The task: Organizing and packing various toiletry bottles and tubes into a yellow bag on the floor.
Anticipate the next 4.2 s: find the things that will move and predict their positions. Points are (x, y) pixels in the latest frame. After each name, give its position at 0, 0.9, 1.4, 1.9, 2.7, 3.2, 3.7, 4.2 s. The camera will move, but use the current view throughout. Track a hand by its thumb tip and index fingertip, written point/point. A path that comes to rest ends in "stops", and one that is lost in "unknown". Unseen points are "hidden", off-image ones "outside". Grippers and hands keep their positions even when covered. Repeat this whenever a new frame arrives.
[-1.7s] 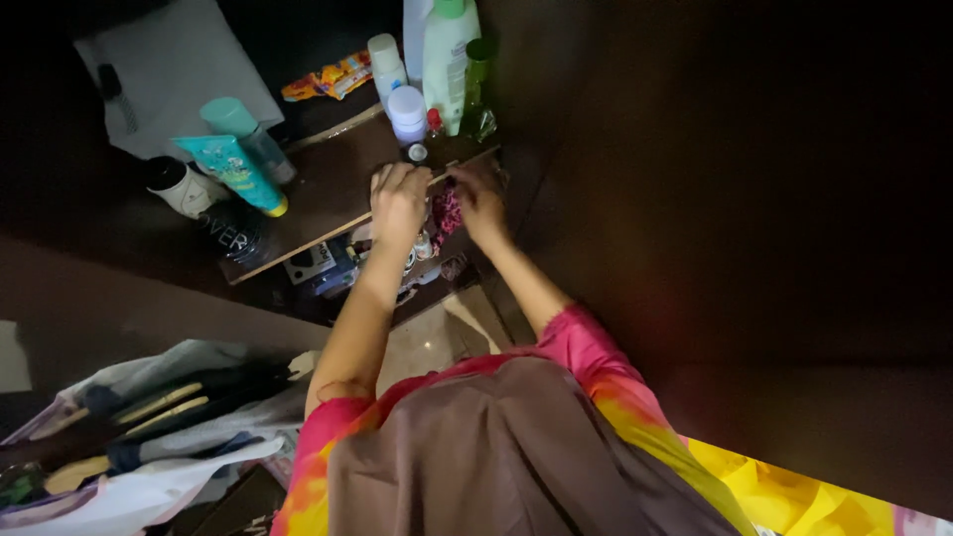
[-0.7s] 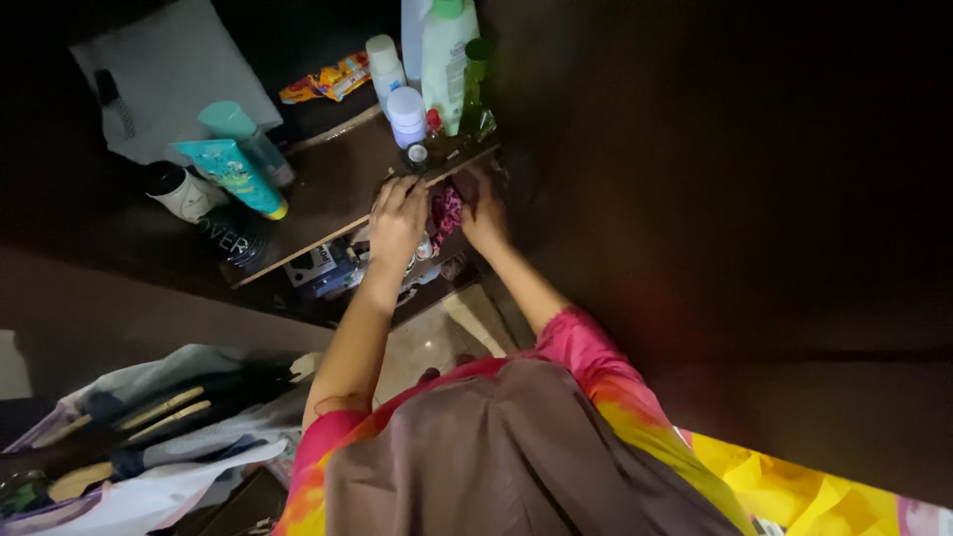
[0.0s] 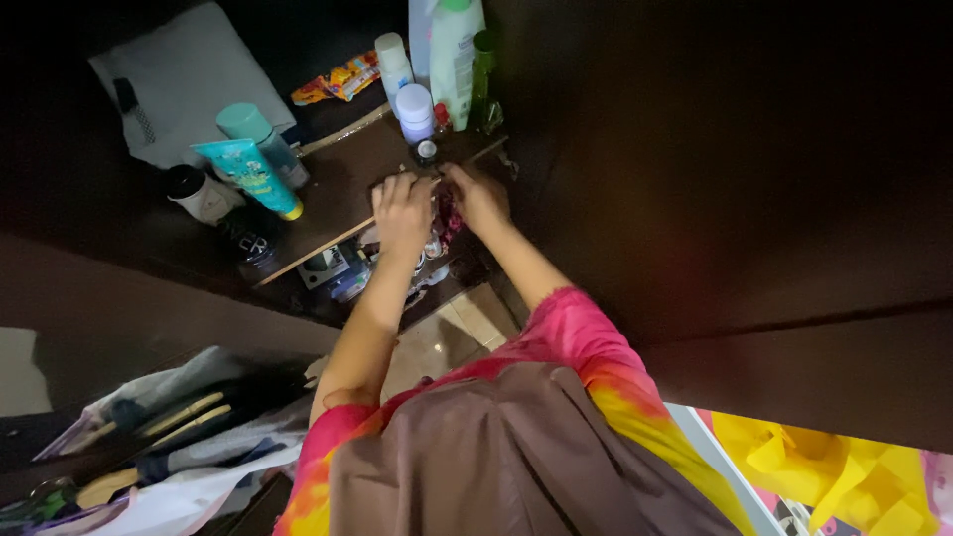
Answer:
small dark jar with silver lid: (427, 150) (409, 158) (376, 146) (390, 122) stops
thin dark makeup pencil: hidden (345, 154) (328, 154) (358, 165) (372, 145) (368, 132) (374, 131) (395, 139)
left hand: (427, 188)/(425, 180) (346, 171)/(344, 174) (334, 174)/(329, 177) (350, 170)/(345, 169) (368, 158)/(355, 146) (355, 150)/(357, 143) (373, 154)/(378, 141) (524, 322)/(524, 316)
right hand: (461, 194)/(444, 166) (410, 179)/(413, 159) (382, 190)/(370, 168) (390, 190)/(389, 167) (482, 228)/(478, 221) (489, 251)/(485, 242) (493, 260)/(489, 253) (566, 292)/(565, 282)

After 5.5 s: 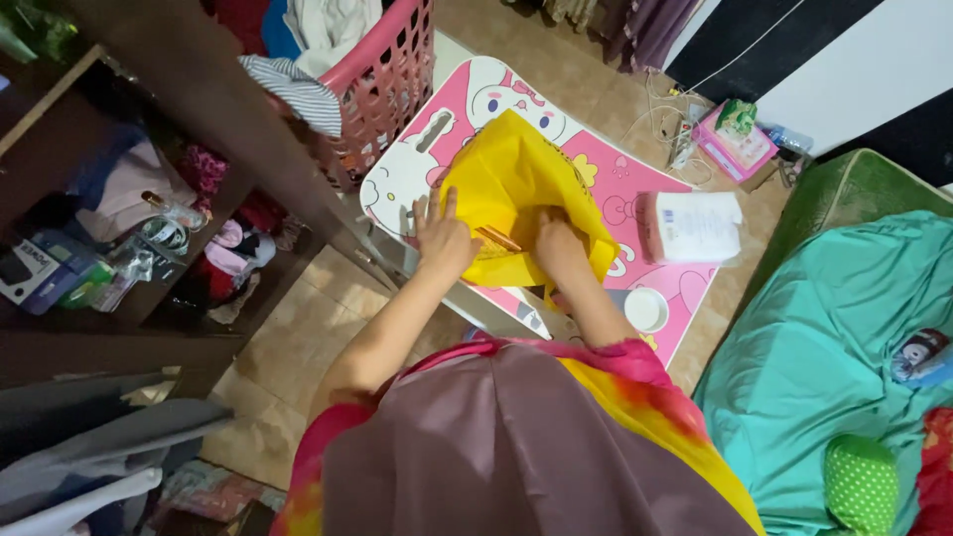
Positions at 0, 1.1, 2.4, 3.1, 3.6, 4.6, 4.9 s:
yellow fabric bag: (521, 194) (544, 203) (555, 197) (549, 198) (542, 207) (284, 487) (284, 487)
slim copper makeup tubes: (499, 238) (517, 196) (483, 169) (464, 201) (404, 209) (378, 233) (354, 257)
white oval bottle with purple cap: hidden hidden hidden (508, 196) (457, 191) (438, 222) (417, 245)
small white tube: hidden hidden hidden hidden hidden (536, 241) (486, 265)
left hand: (478, 246)/(458, 229) (465, 238)/(472, 181) (496, 190)/(482, 191) (489, 221)/(460, 209) (439, 217)/(422, 203) (410, 240)/(408, 228) (386, 265)/(383, 251)
right hand: (544, 238)/(542, 209) (537, 212)/(530, 198) (534, 186)/(537, 173) (527, 202)/(536, 181) (509, 224)/(501, 209) (551, 209)/(540, 204) (485, 209)/(474, 211)

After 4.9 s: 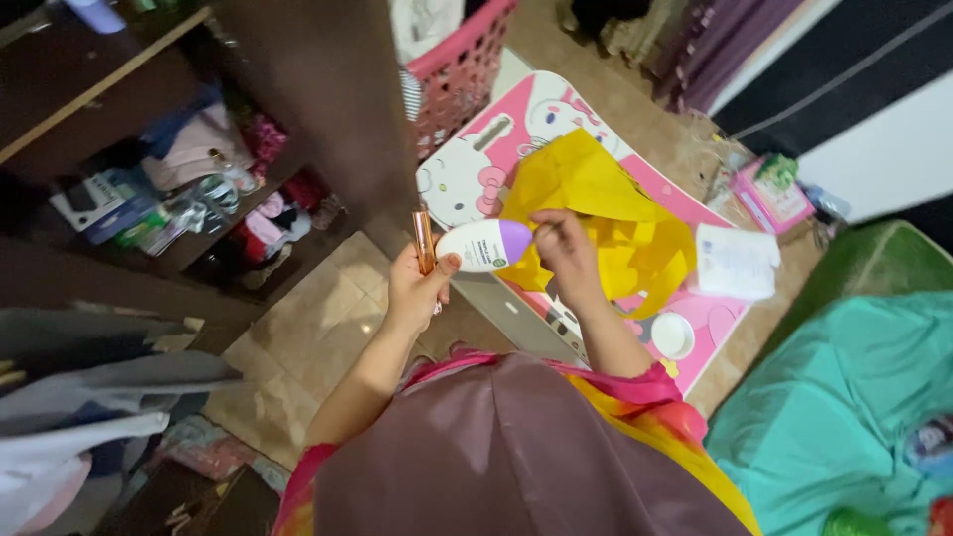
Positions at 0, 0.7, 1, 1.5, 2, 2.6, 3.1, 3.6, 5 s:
slim copper makeup tubes: (424, 241) (187, 230) (19, 99) outside outside outside outside outside outside
white oval bottle with purple cap: (484, 246) (323, 272) (271, 248) (223, 228) (205, 214) (139, 177) (1, 114) outside outside
small white tube: (539, 281) (411, 307) (359, 295) (312, 287) (298, 274) (251, 245) (194, 211) (201, 180) (64, 46)
left hand: (452, 256)/(448, 244) (198, 250)/(182, 245) (19, 118)/outside (38, 46)/outside (42, 57)/outside (11, 104)/outside (88, 162)/(23, 96) outside outside
right hand: (556, 228)/(545, 227) (367, 256)/(364, 258) (317, 239)/(315, 248) (273, 223)/(277, 234) (264, 207)/(264, 219) (216, 171)/(216, 183) (136, 114)/(132, 129) (193, 171)/(172, 142) (114, 86)/(112, 76)

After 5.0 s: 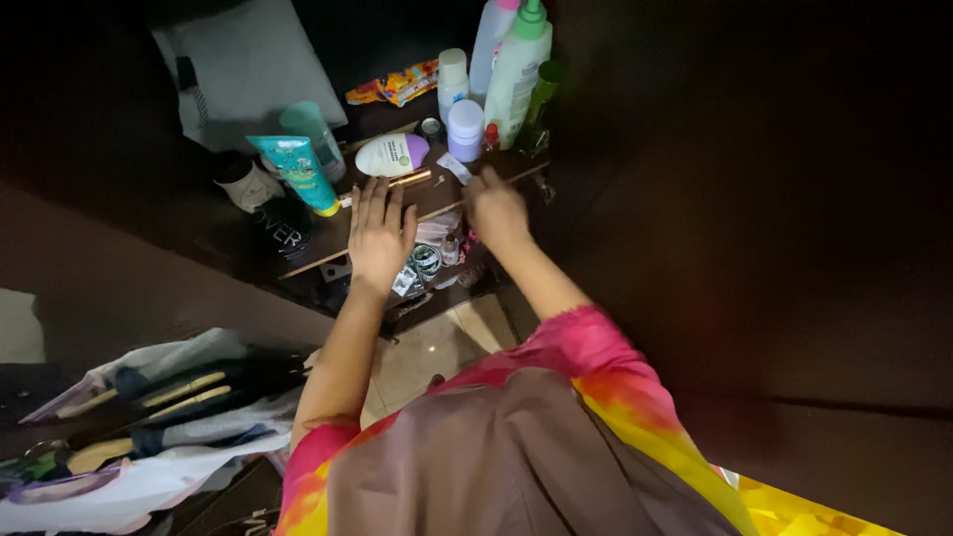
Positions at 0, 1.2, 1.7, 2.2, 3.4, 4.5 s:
slim copper makeup tubes: (387, 186) (390, 186) (392, 189) (393, 189) (400, 195) (360, 173)
small white tube: (456, 168) (439, 201) (450, 170) (446, 162) (461, 170) (461, 170)
left hand: (411, 206)/(397, 186) (409, 209)/(395, 188) (408, 209)/(396, 187) (410, 209)/(399, 190) (422, 216)/(415, 200) (616, 390)/(619, 384)
right hand: (473, 194)/(475, 188) (446, 210)/(437, 192) (447, 199)/(452, 179) (450, 188)/(450, 178) (482, 211)/(487, 193) (641, 400)/(655, 392)

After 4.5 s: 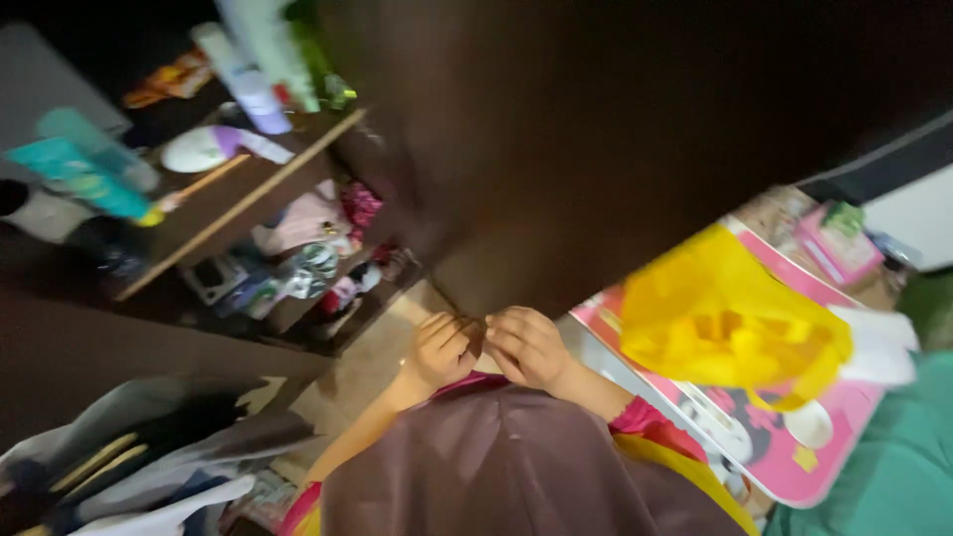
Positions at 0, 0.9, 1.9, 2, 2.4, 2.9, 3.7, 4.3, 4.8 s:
yellow fabric bag: (730, 320) (750, 267) (745, 248) (726, 248) (732, 248) (275, 450) stops
olive green hair claw clip: hidden hidden (639, 283) (603, 277) (583, 298) (495, 317) (274, 314) (94, 307) (75, 309)
small brown hair clip: hidden hidden hidden hidden hidden hidden (318, 312) (123, 201) (26, 188)
left hand: (475, 335)/(474, 328) (631, 276)/(633, 262) (638, 298)/(630, 273) (611, 296)/(596, 271) (590, 316)/(573, 296) (507, 334)/(487, 319) (280, 331)/(259, 309) (114, 316)/(83, 310) (92, 317)/(50, 312)
right hand: (489, 338)/(491, 327) (688, 265)/(693, 247) (665, 259)/(651, 251) (648, 254)/(636, 244) (636, 254)/(629, 237) (644, 342)/(633, 336) (302, 312)/(295, 288) (151, 216)/(137, 191) (48, 192)/(1, 166)

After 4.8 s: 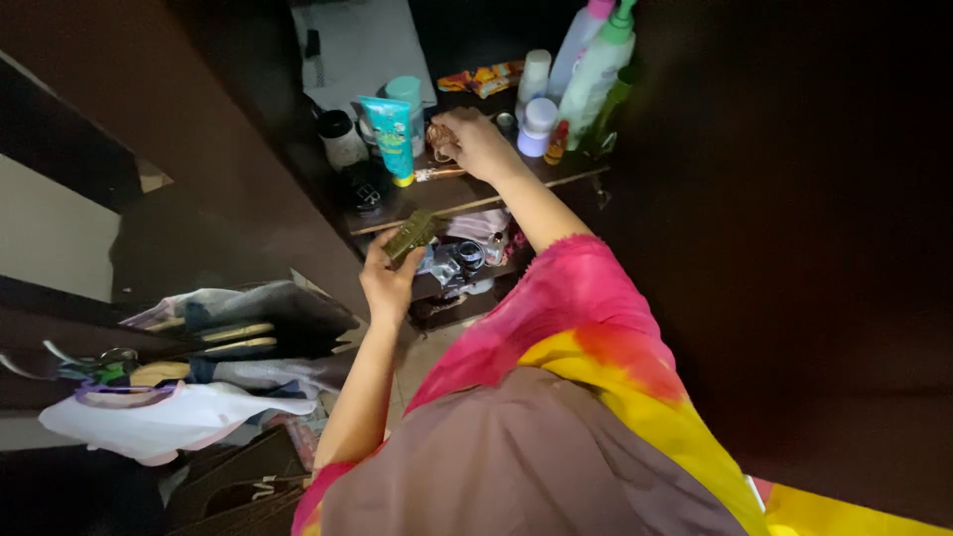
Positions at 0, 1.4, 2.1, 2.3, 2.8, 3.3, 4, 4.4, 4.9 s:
olive green hair claw clip: (410, 237) (426, 184) (422, 175) (422, 175) (422, 175) hidden hidden hidden hidden
white soft pack of cotton pads: outside outside outside outside outside outside outside outside (848, 450)
left hand: (419, 249)/(397, 232) (418, 216)/(408, 207) (418, 219)/(412, 207) (450, 251)/(449, 248) (612, 349)/(614, 344) (758, 434)/(762, 422) (804, 441)/(807, 419) (842, 462)/(843, 404) (797, 451)/(790, 416)
right hand: (442, 146)/(435, 118) (445, 192)/(450, 165) (458, 198)/(476, 173) (518, 231)/(527, 224) (643, 385)/(651, 377) outside outside outside (881, 478)/(904, 446)

